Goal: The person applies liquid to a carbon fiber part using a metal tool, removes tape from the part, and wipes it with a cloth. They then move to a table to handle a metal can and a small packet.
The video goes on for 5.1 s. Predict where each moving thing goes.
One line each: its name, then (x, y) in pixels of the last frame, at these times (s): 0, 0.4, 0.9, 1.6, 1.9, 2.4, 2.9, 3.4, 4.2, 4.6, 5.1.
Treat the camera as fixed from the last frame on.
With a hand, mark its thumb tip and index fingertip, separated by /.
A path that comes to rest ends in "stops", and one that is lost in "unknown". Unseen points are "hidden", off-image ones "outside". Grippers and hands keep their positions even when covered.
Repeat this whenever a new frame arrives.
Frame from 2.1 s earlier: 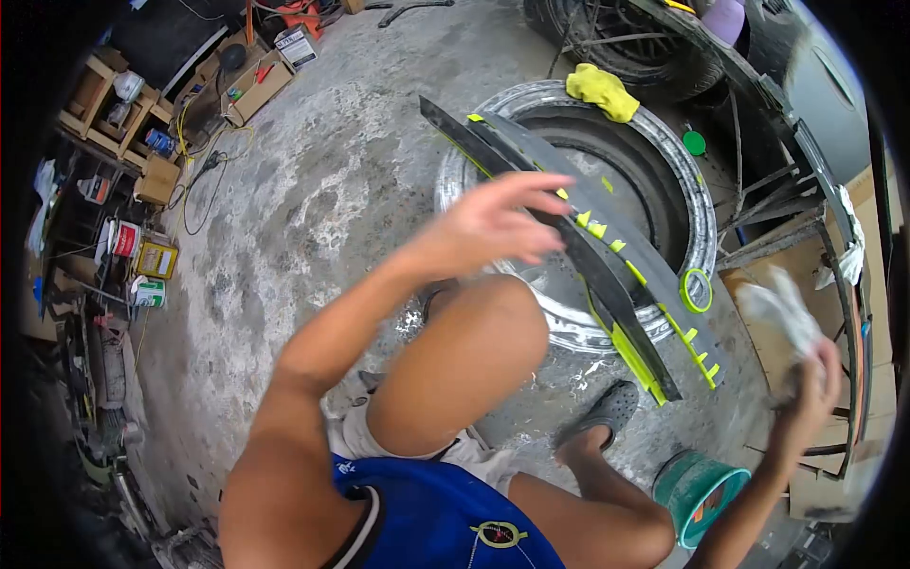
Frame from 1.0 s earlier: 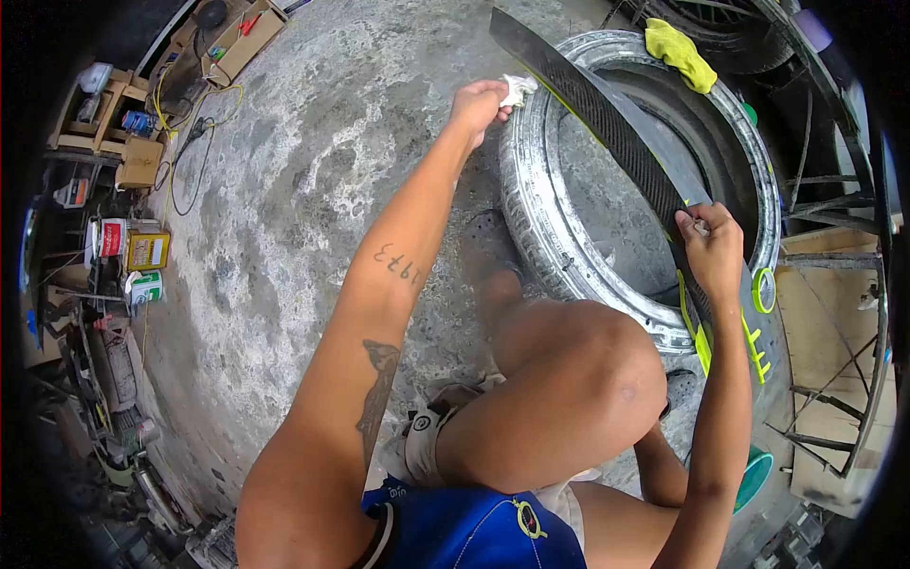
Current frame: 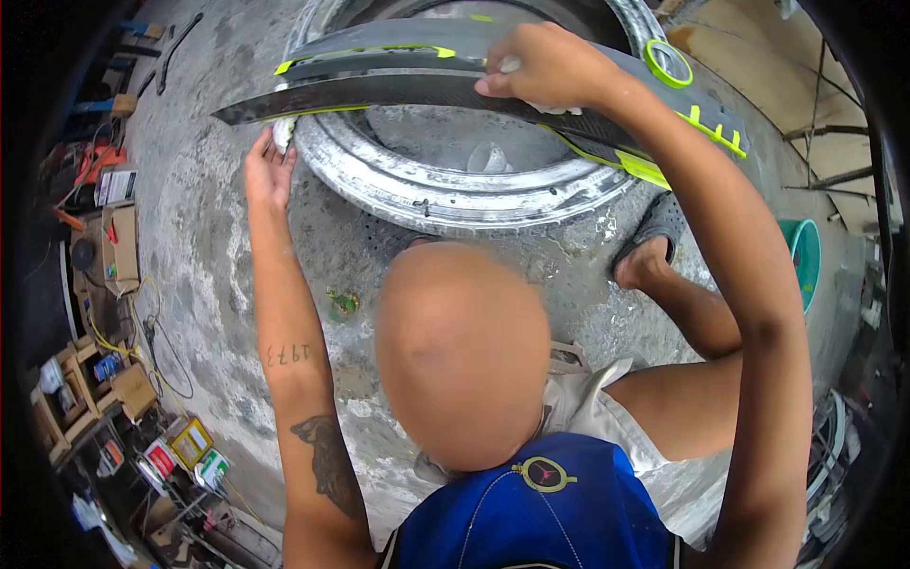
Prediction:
long black carbon fiber part: (462, 92) (531, 110) stops
crumpled grey rag: (533, 88) (604, 80) (791, 249) (701, 282) (696, 281) (696, 275) hidden hidden hidden hidden hidden
left hand: (266, 126)/(274, 120) (263, 145)/(267, 145) (212, 293)/(191, 254) (425, 283)/(389, 221) (401, 297)/(361, 249) (386, 303)/(351, 252) (403, 309)/(372, 253) (390, 307)/(357, 245) (412, 258)/(366, 221) (409, 255)/(375, 205) (589, 135)/(548, 10)
right hand: (484, 84)/(500, 70) (553, 54)/(562, 61) (794, 203)/(783, 201) (717, 239)/(704, 240) (708, 233)/(693, 232) (649, 214)/(631, 208) (649, 213)/(631, 205) (646, 217)/(629, 208) (658, 214)/(634, 208) (651, 217)/(630, 210) (708, 233)/(708, 232)

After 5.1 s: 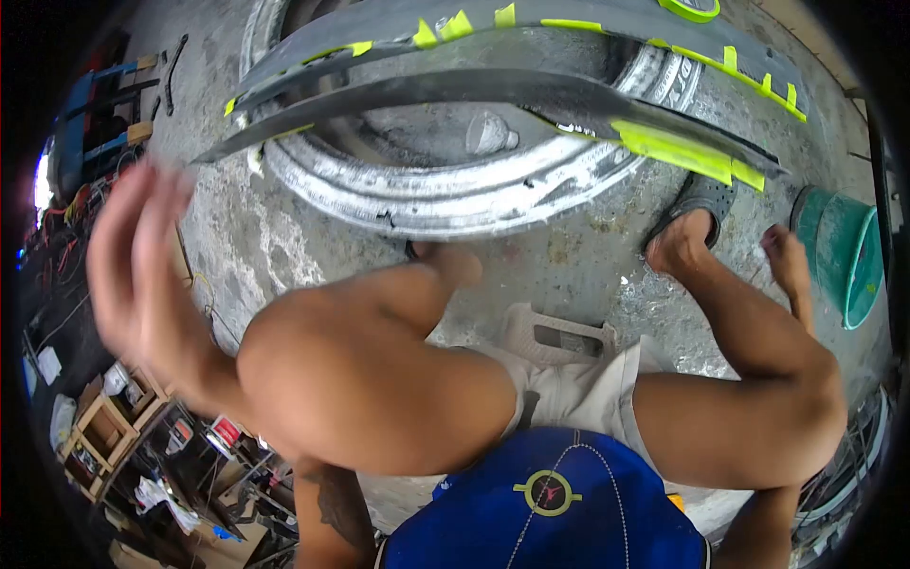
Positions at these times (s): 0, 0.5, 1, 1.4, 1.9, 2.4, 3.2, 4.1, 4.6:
long black carbon fiber part: (491, 85) (490, 88) (502, 96) (500, 102) (481, 85) (484, 47) (460, 49) (447, 51) (467, 43)
left hand: (406, 205)/(179, 136) (394, 99)/(390, 72) (386, 109)/(391, 90) (380, 118)/(387, 99) (380, 94)/(374, 81) (374, 67)/(371, 57) (355, 78)/(348, 53) (342, 79)/(330, 53) (371, 41)/(368, 42)
right hand: (759, 216)/(760, 212) (752, 349)/(755, 340) (727, 376)/(733, 369) (722, 380)/(724, 378) (715, 382)/(719, 378) (715, 387)/(718, 386) (713, 391)/(716, 391) (699, 390)/(701, 388) (696, 398)/(698, 396)

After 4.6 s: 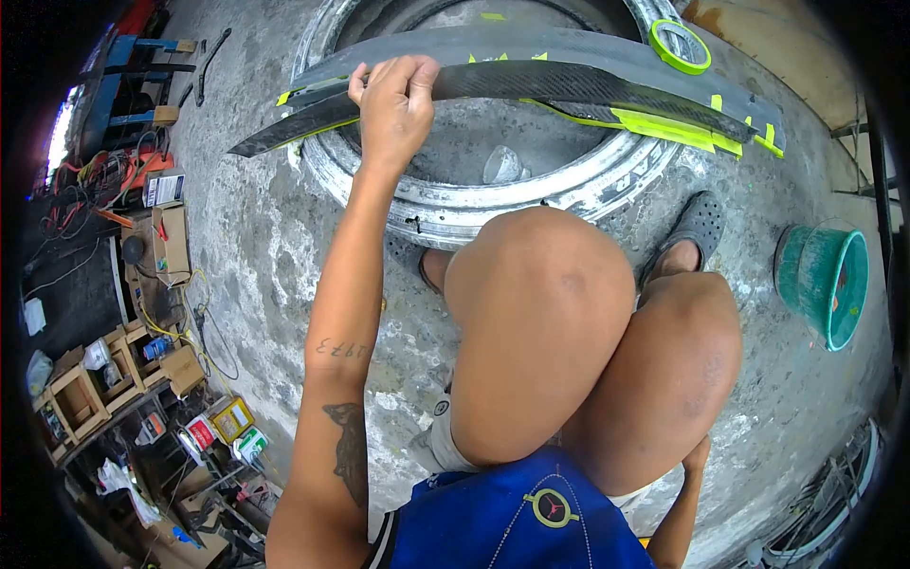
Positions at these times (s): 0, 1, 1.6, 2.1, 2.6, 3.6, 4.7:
long black carbon fiber part: (505, 81) (443, 85) stops
crumpled grey rag: hidden (831, 416) (745, 417) hidden hidden (737, 399) hidden
left hand: (437, 62)/(430, 63) (519, 486)/(521, 505) (424, 399)/(437, 365) (403, 368)/(419, 314) (410, 405)/(418, 361) (453, 395)/(466, 334) (459, 386)/(472, 330)
right hand: (685, 427)/(686, 426) (827, 393)/(836, 382) (711, 343)/(710, 305) (650, 268)/(651, 248) (671, 249)/(651, 234) (699, 388)/(695, 368) (709, 406)/(699, 371)

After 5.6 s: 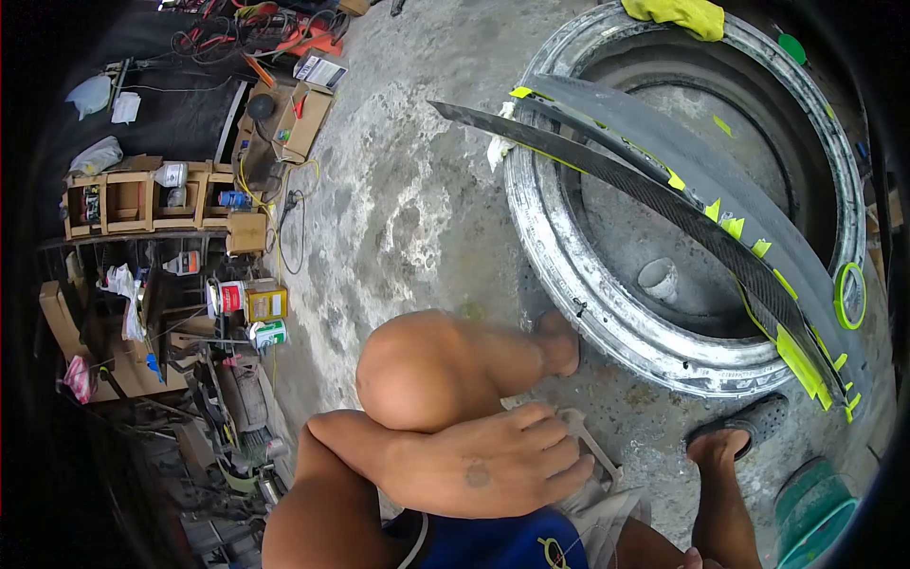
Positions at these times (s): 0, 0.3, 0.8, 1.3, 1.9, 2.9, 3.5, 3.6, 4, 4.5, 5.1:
small green plastic cup: (470, 311) (470, 311) (470, 311) (470, 311) (470, 311) (459, 320) (446, 324) (442, 334) (475, 358) (511, 374) (531, 369)
thin metal tool with taped handle: hidden hidden hidden hidden (392, 372) (460, 316) (441, 387) (431, 412) (462, 465) (506, 490) (535, 467)
left hand: (525, 445)/(564, 443) (519, 460)/(559, 440) (560, 499)/(591, 465) (605, 554)/(652, 532) (531, 389)/(515, 352) (472, 321)/(447, 305) (476, 336)/(432, 292) (476, 350)/(429, 299) (511, 379)/(467, 318) (541, 396)/(508, 336) (567, 389)/(527, 335)
right hand: (709, 430)/(716, 413) (711, 428)/(718, 408) (677, 551)/(697, 513) outside unknown

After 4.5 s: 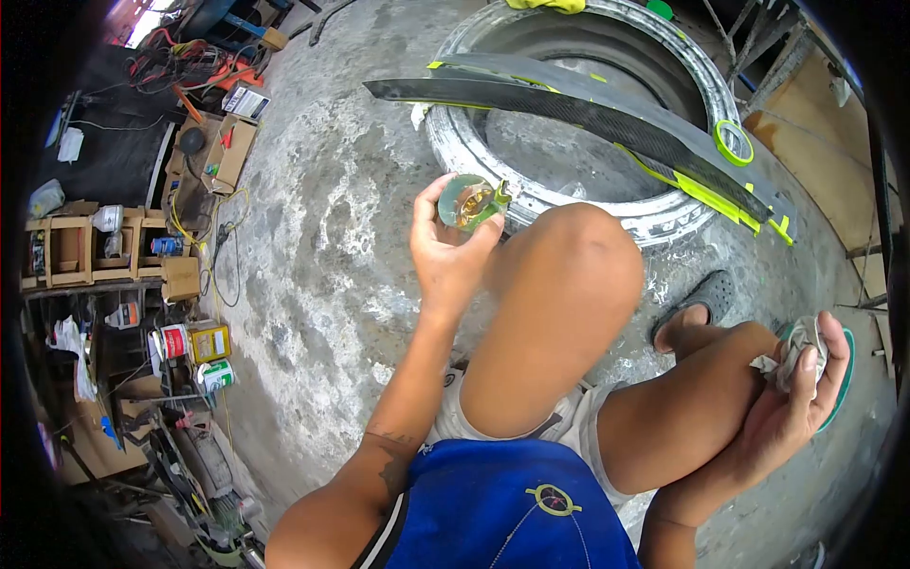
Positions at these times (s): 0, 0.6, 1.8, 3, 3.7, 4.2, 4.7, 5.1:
crumpled grey rag: (796, 353) (786, 343) (788, 363) (783, 247) hidden hidden (712, 192) (702, 187)
small green plastic cup: (466, 202) (481, 207) (486, 209) (499, 165) (570, 163) (585, 166) stops
thin metal tool with taped handle: (493, 201) (509, 197) (521, 200) (527, 156) (582, 110) (641, 166) (674, 160) (663, 146)
left hand: (495, 211)/(457, 172) (514, 213)/(471, 182) (512, 214)/(470, 188) (525, 177)/(493, 142) (572, 182)/(573, 138) (585, 185)/(588, 143) stops
right hand: (812, 349)/(822, 315) (801, 340)/(811, 308) (815, 363)/(800, 324) (775, 236)/(770, 209) (623, 170)/(614, 152) (669, 202)/(656, 183) (701, 188)/(695, 170) (688, 181)/(683, 161)

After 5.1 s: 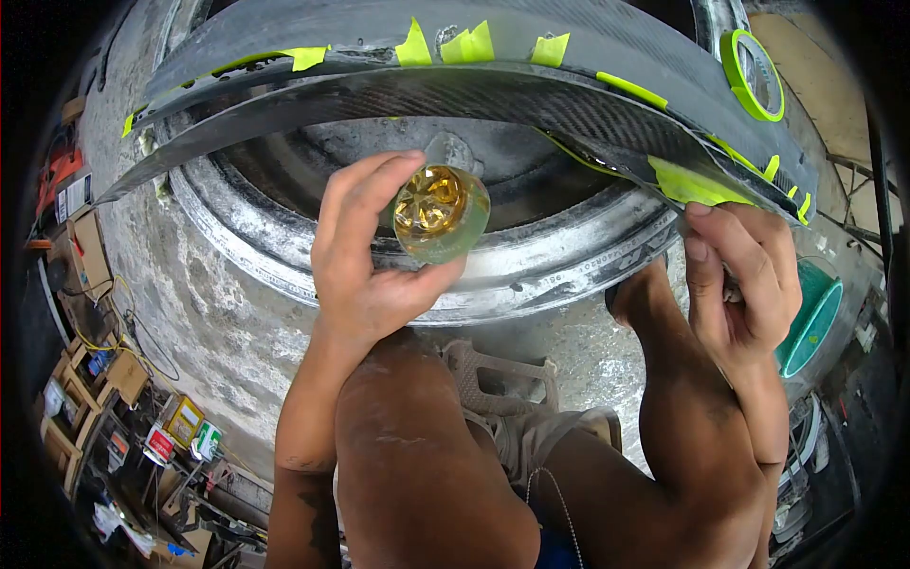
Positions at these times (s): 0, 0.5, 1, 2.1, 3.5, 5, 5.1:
crumpled grey rag: (732, 290) hidden hidden hidden (756, 334) hidden (756, 329)
thin metal tool with taped handle: (665, 201) (666, 214) (685, 218) (643, 188) (762, 292) hidden (765, 293)
left hand: (449, 231)/(418, 152) (450, 228)/(416, 151) (444, 229)/(417, 148) (451, 232)/(409, 150) outside unknown
right hand: (695, 229)/(699, 204) (700, 258)/(702, 229) (725, 262)/(729, 238) (683, 237)/(677, 200) (781, 320)/(777, 309) unknown

